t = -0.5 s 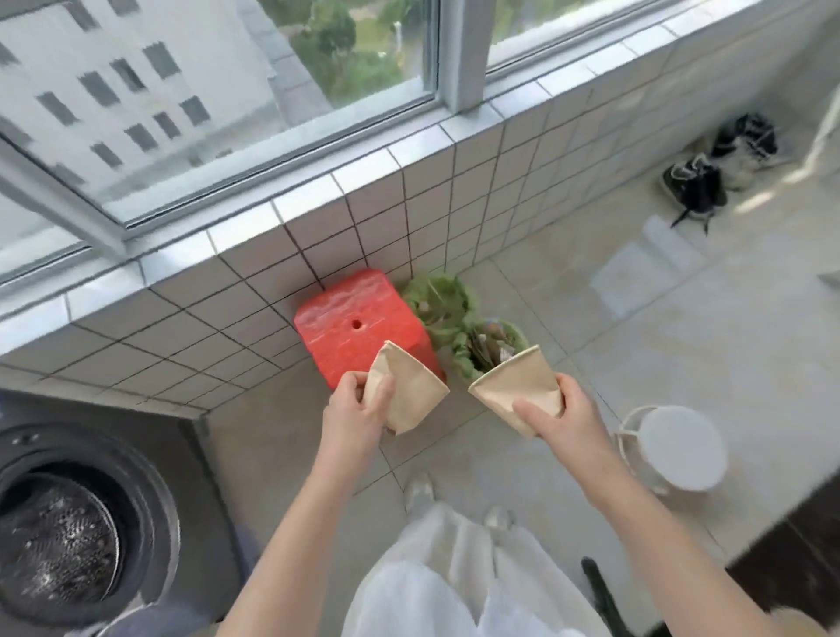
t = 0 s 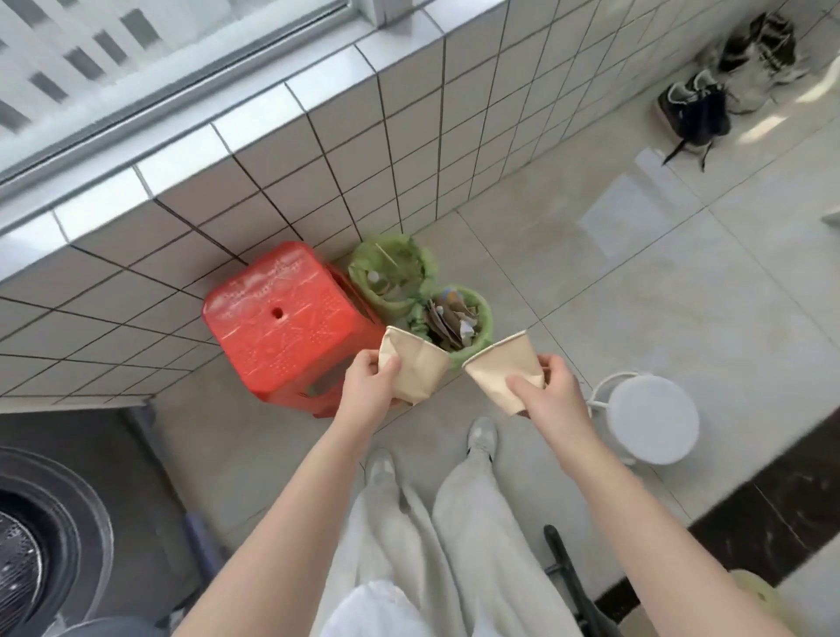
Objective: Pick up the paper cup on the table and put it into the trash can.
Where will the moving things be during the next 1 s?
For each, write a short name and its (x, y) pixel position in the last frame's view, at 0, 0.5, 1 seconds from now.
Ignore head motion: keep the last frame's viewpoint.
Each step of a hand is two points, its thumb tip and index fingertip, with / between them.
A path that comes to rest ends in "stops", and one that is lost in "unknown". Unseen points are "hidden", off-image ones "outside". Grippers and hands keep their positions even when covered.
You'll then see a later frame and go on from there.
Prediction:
crumpled beige paper cup: (415, 365) (443, 338) (437, 336)
beige paper cup: (505, 372) (498, 330) (471, 322)
left hand: (397, 355)/(397, 360) (437, 337)/(432, 339) (435, 334)/(432, 338)
right hand: (507, 381)/(518, 362) (506, 328)/(509, 324) (476, 319)/(479, 318)

